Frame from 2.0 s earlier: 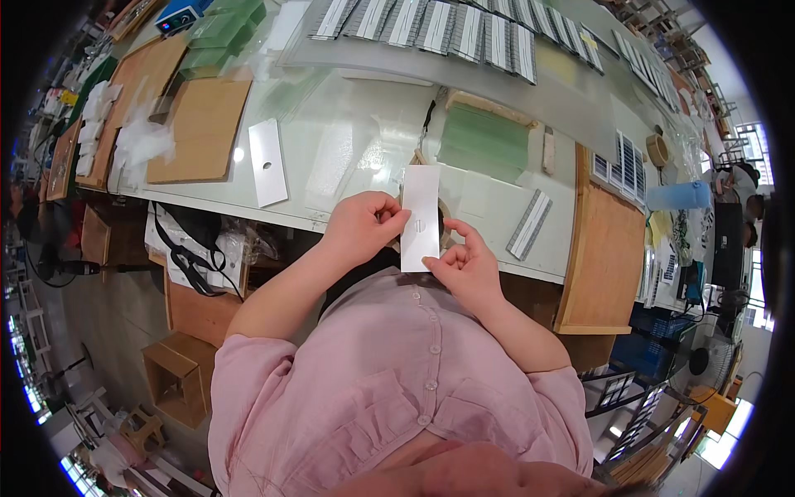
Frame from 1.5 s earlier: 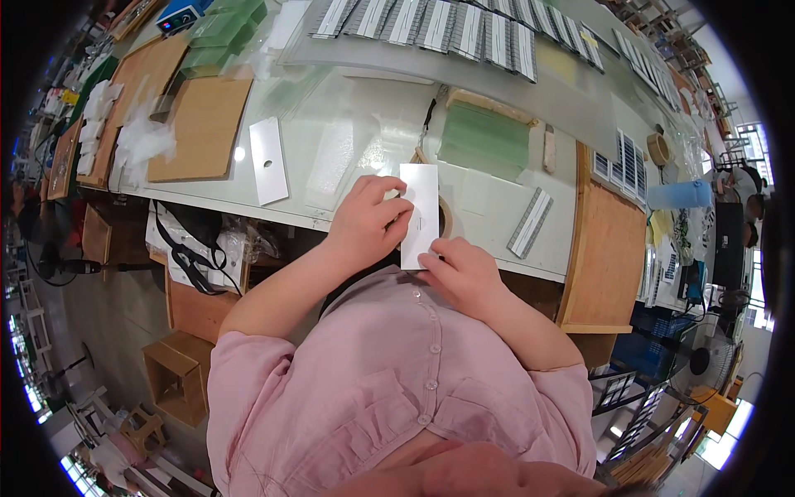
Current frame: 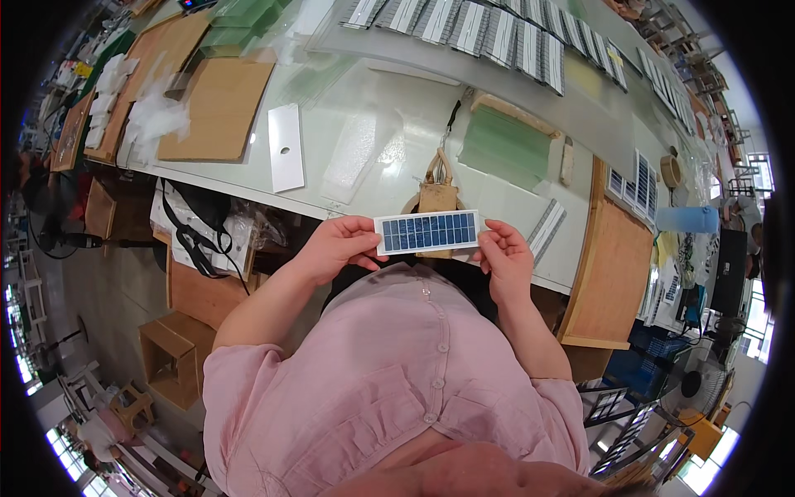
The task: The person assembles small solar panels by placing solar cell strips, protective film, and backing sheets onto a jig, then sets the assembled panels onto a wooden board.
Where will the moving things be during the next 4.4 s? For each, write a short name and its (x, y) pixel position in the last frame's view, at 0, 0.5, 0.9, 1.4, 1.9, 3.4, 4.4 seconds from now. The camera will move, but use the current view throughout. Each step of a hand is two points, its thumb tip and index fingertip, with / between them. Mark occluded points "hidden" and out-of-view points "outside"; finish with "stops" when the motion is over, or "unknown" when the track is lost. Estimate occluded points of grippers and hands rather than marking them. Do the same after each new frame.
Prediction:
small white-backed solar panel: (427, 232) (427, 235) (435, 232) (666, 232) (653, 202) stops
translucent film strip: (350, 155) (350, 155) (350, 155) (350, 155) (350, 155) (408, 197) (439, 221)
left hand: (376, 236)/(385, 230) (378, 232)/(382, 233) (378, 226)/(379, 231) (389, 209)/(391, 208) (390, 215)/(391, 213) (390, 163)/(397, 159) (430, 208)/(416, 206)
right hand: (484, 238)/(486, 223) (482, 242)/(484, 225) (475, 241)/(476, 223) (658, 258)/(658, 257) (657, 231)/(661, 235) (465, 256)/(476, 225) (443, 253)/(456, 237)

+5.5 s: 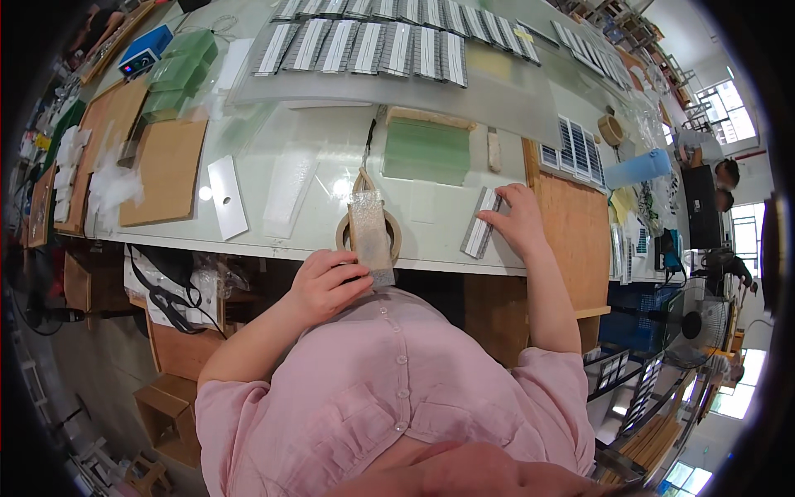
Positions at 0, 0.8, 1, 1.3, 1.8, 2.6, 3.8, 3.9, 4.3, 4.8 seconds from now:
solar cell strip: (481, 222) (483, 218) (479, 205) (394, 246) (373, 239) stops
right hand: (486, 216)/(500, 193) (496, 200)/(503, 191) (498, 188)/(499, 179) (405, 208)/(405, 197) (370, 200)/(369, 194) (369, 199)/(368, 191) (393, 202)/(386, 193) (393, 202)/(384, 194) (409, 200)/(403, 191) (412, 199)/(406, 192)

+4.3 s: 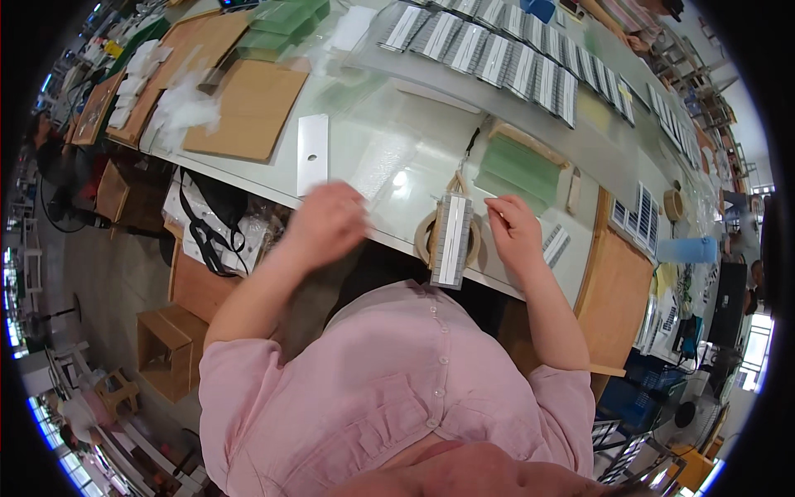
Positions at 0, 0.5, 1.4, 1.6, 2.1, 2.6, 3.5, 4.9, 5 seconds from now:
white backing sheet with hole: (312, 155) (305, 159) (519, 201) (511, 205) (506, 209) (485, 218) (452, 238) hidden hidden
left hand: (362, 227)/(359, 217) (290, 168)/(289, 165) (424, 290)/(426, 280) (423, 288)/(425, 280) (421, 287)/(424, 280) (419, 260)/(428, 243) (440, 236)/(423, 235) (386, 216)/(390, 226) (386, 224)/(391, 232)
right hand: (490, 213)/(487, 203) (493, 213)/(490, 205) (506, 233)/(502, 231) (503, 235)/(499, 233) (495, 240)/(491, 237) (482, 254)/(476, 249) (455, 281)/(465, 260) (489, 256)/(493, 240) (488, 256)/(490, 239)

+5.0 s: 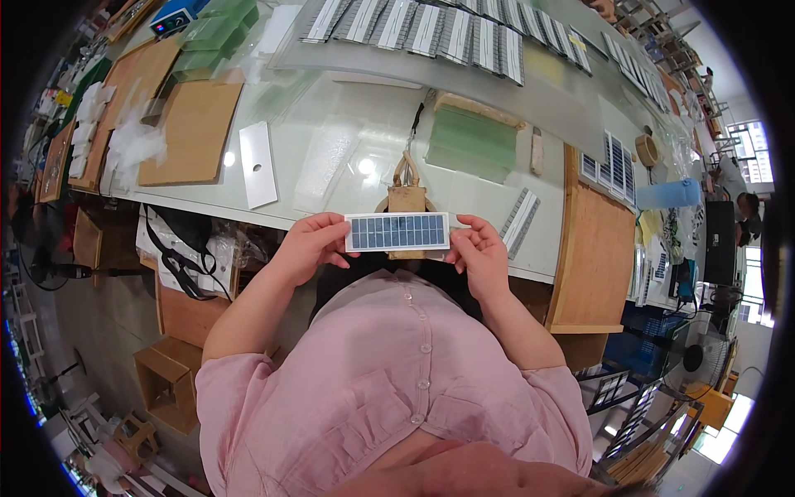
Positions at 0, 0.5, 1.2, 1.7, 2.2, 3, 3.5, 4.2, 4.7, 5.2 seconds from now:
solar cell strip: (397, 232) (397, 233) (527, 243) (637, 197) (637, 184) stops
clear glass plate: hidden hidden hidden hidden hidden (521, 159) (416, 231) stops
translucent film strip: (320, 168) (320, 168) (320, 168) (320, 168) (320, 168) (328, 173) (310, 170) (399, 189) (383, 179) (380, 176)
left hand: (345, 221)/(352, 228) (347, 228)/(354, 228) (384, 246)/(389, 238) (385, 234)/(387, 225) (371, 223)/(373, 216) (316, 173)/(313, 172) (300, 159)/(323, 151) (360, 197)/(357, 188) (357, 188)/(353, 191) (363, 180)/(360, 186)
right hand: (456, 236)/(457, 218) (452, 237)/(454, 219) (560, 246)/(557, 237) (642, 213)/(639, 211) (503, 183)/(513, 167) (517, 157)/(515, 151) (439, 253)/(443, 225) (428, 205)/(440, 186) (404, 179)/(412, 174) (400, 176)/(407, 172)

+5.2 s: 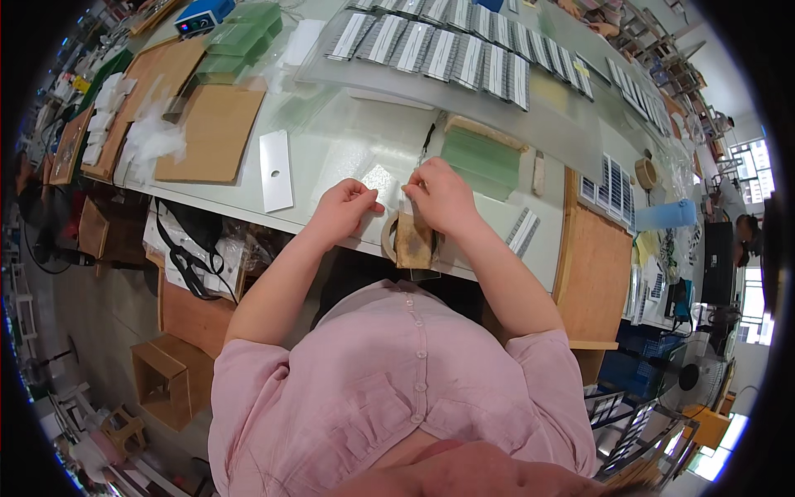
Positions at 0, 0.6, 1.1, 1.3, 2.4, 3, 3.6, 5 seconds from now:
translucent film strip: (390, 190) (417, 208) (421, 230) (421, 232) (421, 232) (415, 235) (415, 235) hidden
solar cell strip: (522, 235) (522, 235) (522, 235) (522, 235) (522, 235) (518, 241) (517, 241) (417, 236)
left hand: (374, 192)/(371, 198) (390, 165)/(376, 170) (406, 212)/(393, 200) (405, 211)/(393, 199) (411, 227)/(400, 209) (400, 280)/(410, 272) (397, 284)/(402, 276) (397, 283)/(402, 276)
right hand: (409, 191)/(415, 187) (432, 217)/(434, 204) (433, 260)/(446, 254) (431, 262)/(443, 256) (459, 257)/(467, 247) (520, 233)/(538, 218) (530, 222)/(537, 218) (415, 195)/(416, 193)

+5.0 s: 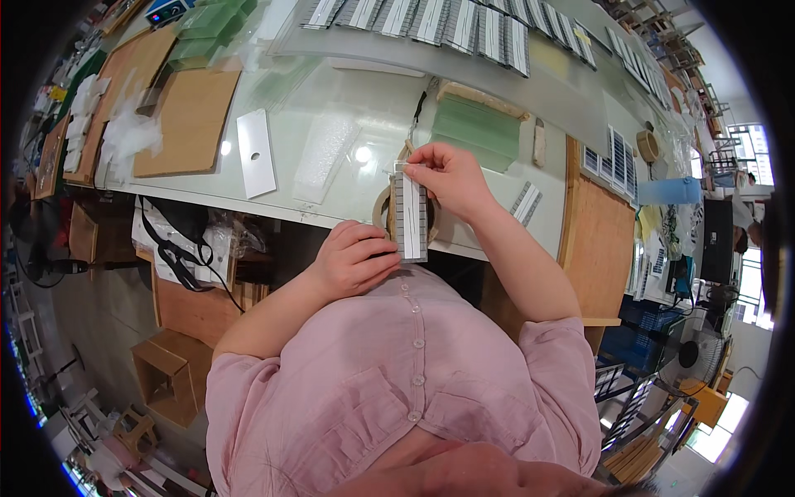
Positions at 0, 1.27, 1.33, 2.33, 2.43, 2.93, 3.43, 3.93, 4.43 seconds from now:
white backing sheet with hole: (256, 154) (256, 154) (256, 154) (253, 153) (254, 152) (280, 121) (407, 200) (412, 213) (411, 213)
left hand: (392, 265)/(396, 259) (393, 265)/(395, 259) (393, 265)/(395, 259) (257, 192)/(254, 176) (254, 185)/(254, 174) (301, 185)/(304, 177) (395, 184)/(387, 196) (402, 204)/(387, 209) (400, 205)/(385, 204)
right hand: (407, 170)/(408, 167) (437, 179)/(429, 169) (437, 179)/(428, 169) (453, 180)/(448, 172) (456, 180)/(450, 172) (418, 204)/(406, 192) (419, 238)/(419, 218) (422, 252)/(435, 226) (422, 254)/(433, 229)

